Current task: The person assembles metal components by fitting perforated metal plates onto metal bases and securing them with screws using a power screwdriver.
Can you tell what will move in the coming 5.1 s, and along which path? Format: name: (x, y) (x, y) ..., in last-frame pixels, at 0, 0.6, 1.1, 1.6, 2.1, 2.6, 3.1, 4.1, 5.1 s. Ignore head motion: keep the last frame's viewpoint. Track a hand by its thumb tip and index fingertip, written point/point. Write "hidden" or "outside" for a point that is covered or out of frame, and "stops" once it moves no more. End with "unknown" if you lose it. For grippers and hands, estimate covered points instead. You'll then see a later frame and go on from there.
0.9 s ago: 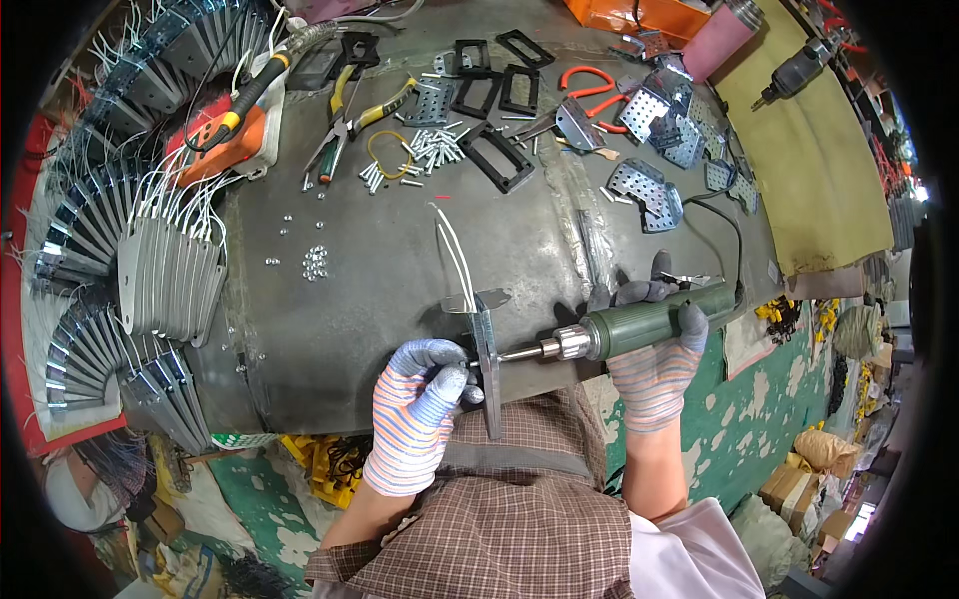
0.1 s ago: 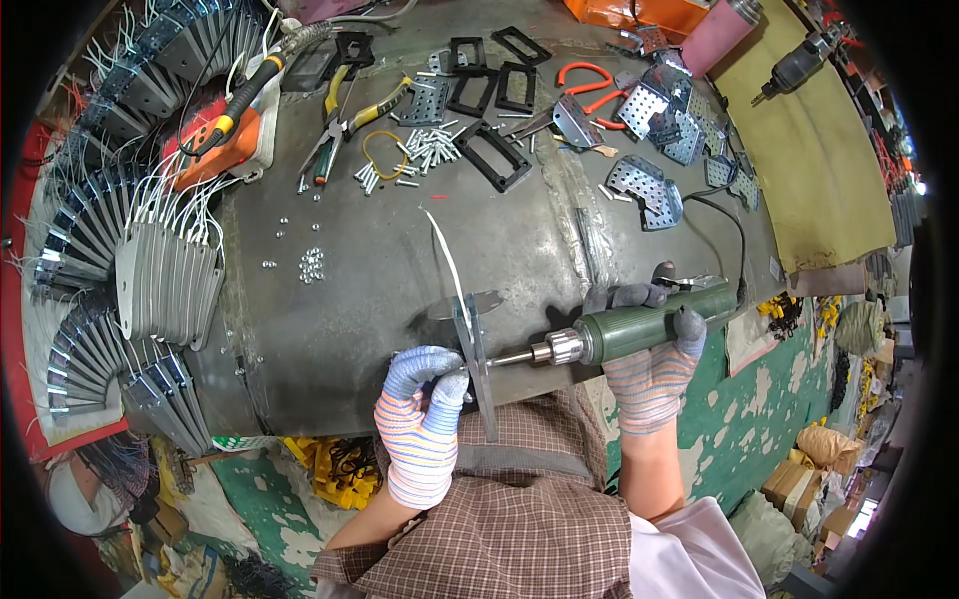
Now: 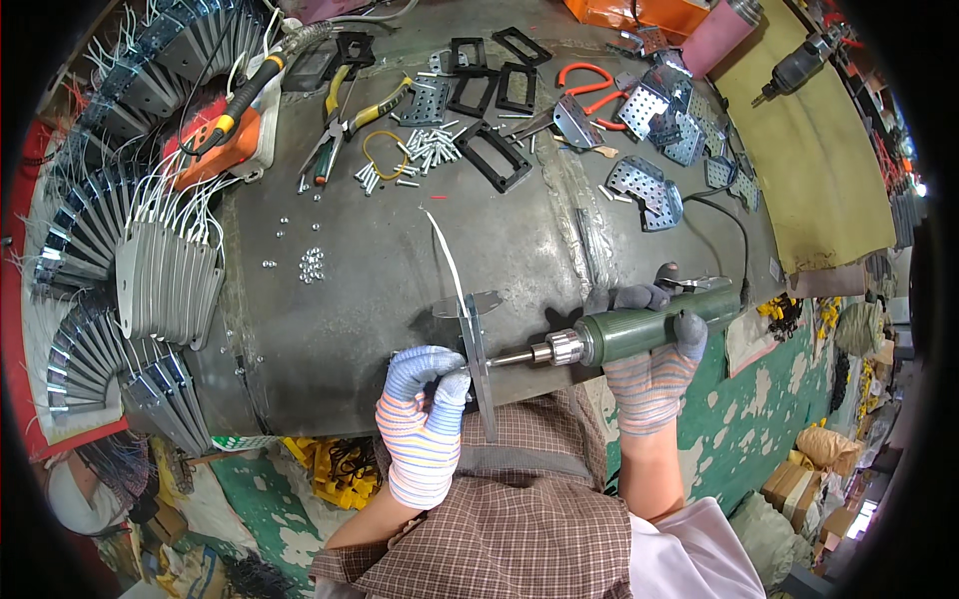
green power screwdriver: (644, 329) (654, 323) (706, 261) (648, 248) (648, 248) (648, 248) (648, 248) (650, 326) (651, 327)
gray metal base with perforated plate and white wires: (475, 359) (460, 366) (453, 367) (437, 369) (437, 374) (477, 376) (461, 376) (467, 362) (489, 351)
small silver screw: hidden (492, 332) (492, 332) (492, 332) hidden hidden hidden (467, 382) (485, 372)
left hand: (466, 376)/(449, 367) (478, 404)/(436, 365) (462, 398)/(426, 369) (436, 398)/(412, 369) (444, 406)/(421, 364) (466, 440)/(459, 421) (455, 413)/(440, 395) (456, 390)/(442, 376) (294, 295)/(285, 278)
right hand: (689, 318)/(672, 270) (701, 313)/(676, 262) (708, 269)/(693, 232) (520, 337)/(521, 306) (469, 347)/(473, 326) (492, 382)/(496, 355) (565, 333)/(577, 317) (702, 306)/(672, 256) (697, 312)/(666, 263)

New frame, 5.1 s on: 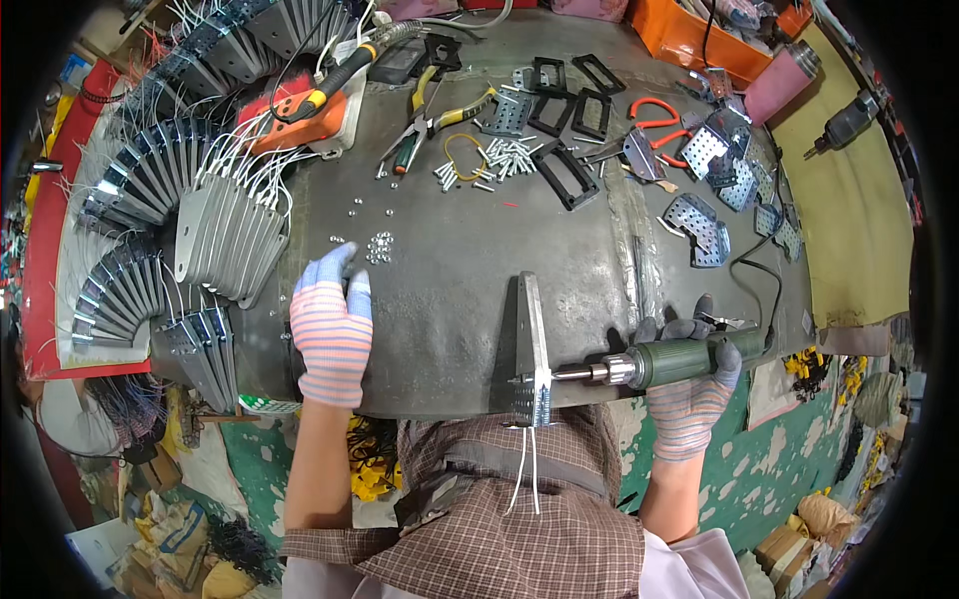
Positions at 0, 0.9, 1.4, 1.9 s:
left hand: (357, 271)/(351, 253) (506, 390)/(497, 372) stops
right hand: (731, 348)/(708, 299) (734, 351)/(715, 303) (733, 359)/(721, 311) (739, 373)/(731, 313)

